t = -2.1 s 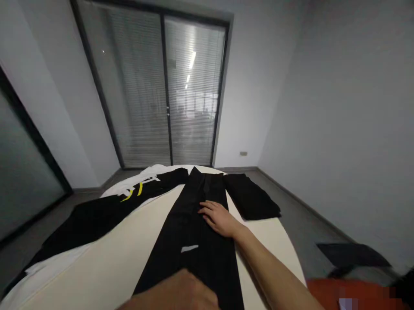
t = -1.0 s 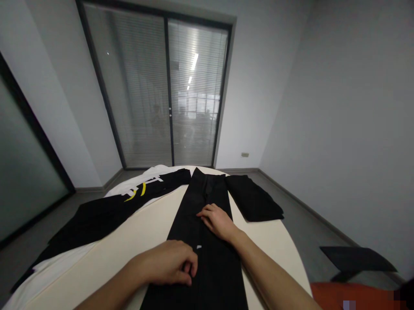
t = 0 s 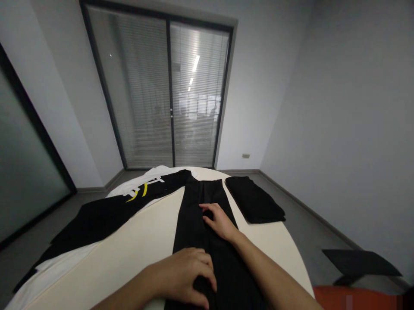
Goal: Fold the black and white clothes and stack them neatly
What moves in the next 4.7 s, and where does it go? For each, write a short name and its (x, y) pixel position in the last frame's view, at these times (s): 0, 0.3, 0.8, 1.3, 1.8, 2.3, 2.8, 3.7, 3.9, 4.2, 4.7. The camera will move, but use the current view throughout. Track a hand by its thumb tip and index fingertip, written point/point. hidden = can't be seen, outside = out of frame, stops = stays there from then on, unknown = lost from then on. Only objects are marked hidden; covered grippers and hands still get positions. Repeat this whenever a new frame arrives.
black trousers: (206, 239) (204, 238) (207, 236) (207, 235) (207, 232) (204, 227) (202, 226) (207, 231) stops
left hand: outside/(217, 294) (211, 293)/(212, 284) (198, 260)/(204, 223) (198, 266)/(207, 228) (197, 271)/(209, 232) (196, 273)/(208, 231) (195, 273)/(207, 231) (195, 264)/(207, 230) (199, 266)/(210, 231) (199, 269)/(211, 235) (199, 271)/(212, 236)
right hand: (205, 217)/(199, 205) (201, 212)/(200, 206) (204, 203)/(201, 199) (207, 203)/(201, 200) (202, 199)/(201, 193) (202, 188)/(198, 183) (199, 186)/(198, 181) (204, 196)/(206, 193) (211, 196)/(215, 190) (215, 197)/(218, 190) (215, 198)/(216, 189)

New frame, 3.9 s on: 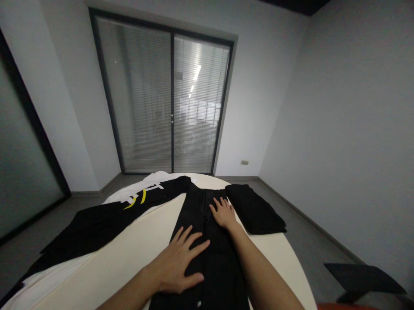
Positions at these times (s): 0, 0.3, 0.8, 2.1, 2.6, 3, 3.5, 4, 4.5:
left hand: (199, 282)/(211, 242) (199, 285)/(212, 248) (199, 287)/(213, 248) (194, 285)/(215, 251) (198, 306)/(220, 266) outside/(224, 265) outside/(223, 265) outside/(221, 263) (194, 246)/(198, 230)
right hand: (211, 205)/(215, 198) (215, 206)/(218, 198) (215, 207)/(216, 197) (203, 207)/(202, 202) (204, 204)/(202, 198) (204, 207)/(202, 197) (204, 207)/(203, 198) (200, 210)/(202, 201) (219, 204)/(221, 196)

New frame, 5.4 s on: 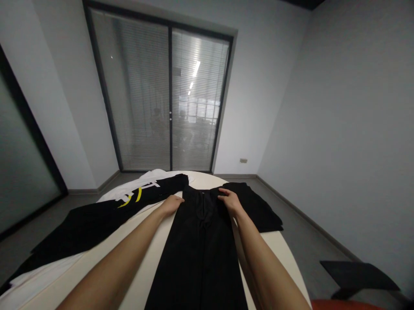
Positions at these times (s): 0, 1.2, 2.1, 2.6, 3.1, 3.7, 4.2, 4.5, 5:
black trousers: (202, 241) (198, 236) (192, 257) (192, 259) (193, 249) (192, 249) (194, 236) stops
left hand: (187, 199)/(186, 205) (177, 191)/(175, 184) (174, 218)/(180, 217) (170, 250)/(178, 230) (166, 248)/(183, 237) (166, 247)/(173, 243) (166, 239)/(179, 224) (160, 239)/(176, 230) (158, 239)/(177, 229)
right hand: (218, 197)/(219, 189) (222, 186)/(220, 175) (215, 229)/(212, 225) (221, 254)/(215, 237) (221, 237)/(209, 219) (213, 250)/(212, 244) (215, 238)/(211, 232) (213, 239)/(210, 233) (214, 234)/(211, 228)

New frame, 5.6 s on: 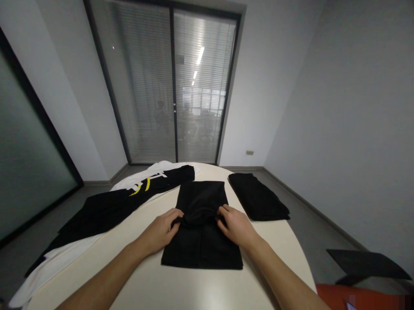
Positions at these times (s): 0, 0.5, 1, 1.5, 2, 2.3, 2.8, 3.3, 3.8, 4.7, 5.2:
black trousers: (202, 222) (202, 224) (204, 214) (204, 215) (205, 214) (204, 217) (206, 222) (210, 222) (211, 223) (205, 246) (206, 260)
left hand: (178, 222)/(186, 219) (172, 248)/(179, 241) (181, 225)/(187, 225) (181, 238)/(187, 236) (181, 238)/(187, 239) (190, 248)/(191, 248) (188, 271)/(206, 236) (188, 288)/(207, 236) (186, 283)/(207, 238) (182, 220)/(187, 214) (174, 218)/(181, 206)
right hand: (219, 219)/(219, 218) (221, 249)/(219, 242) (224, 233)/(221, 229) (223, 242)/(219, 238) (219, 249)/(215, 240) (213, 238)/(222, 243) (218, 243)/(211, 223) (230, 224)/(224, 208) (232, 214)/(224, 207) (214, 257)/(207, 229) (217, 260)/(204, 224)

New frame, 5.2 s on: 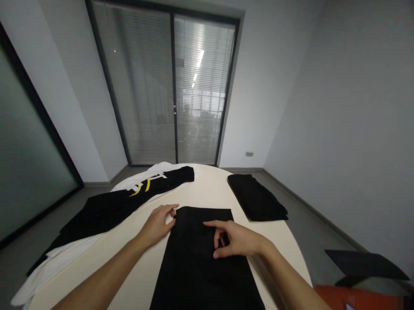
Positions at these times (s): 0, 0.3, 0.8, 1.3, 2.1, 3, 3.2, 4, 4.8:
black trousers: (204, 258) (204, 259) (203, 261) (205, 261) (206, 259) (204, 236) (205, 235) (204, 235) (204, 219)
left hand: (174, 218)/(180, 206) (175, 214)/(181, 210) (173, 216)/(180, 211) (174, 216)/(180, 212) (185, 226)/(189, 211) (189, 241)/(195, 223) (186, 265)/(198, 232) (184, 264)/(195, 232) (185, 254)/(193, 226)
right hand: (214, 258)/(203, 224) (211, 242)/(206, 211) (214, 252)/(206, 216) (220, 217)/(218, 210) (217, 213)/(214, 205) (208, 233)/(204, 219) (214, 250)/(213, 235) (217, 273)/(218, 249) (214, 227)/(218, 232)

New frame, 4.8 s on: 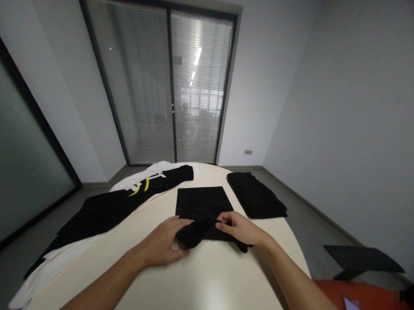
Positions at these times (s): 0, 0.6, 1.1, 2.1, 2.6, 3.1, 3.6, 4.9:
left hand: (186, 253)/(193, 224) (181, 213)/(183, 211) (175, 215)/(179, 214) (177, 209)/(173, 196) (179, 215)/(179, 203) (174, 214)/(176, 199) (177, 232)/(180, 200) (192, 237)/(197, 214)
right hand: (214, 225)/(219, 229) (234, 247)/(224, 214) (227, 216)/(220, 212) (222, 204)/(218, 203) (224, 203)/(221, 204) (221, 202)/(221, 204) (228, 229)/(230, 192) (201, 240)/(195, 215)

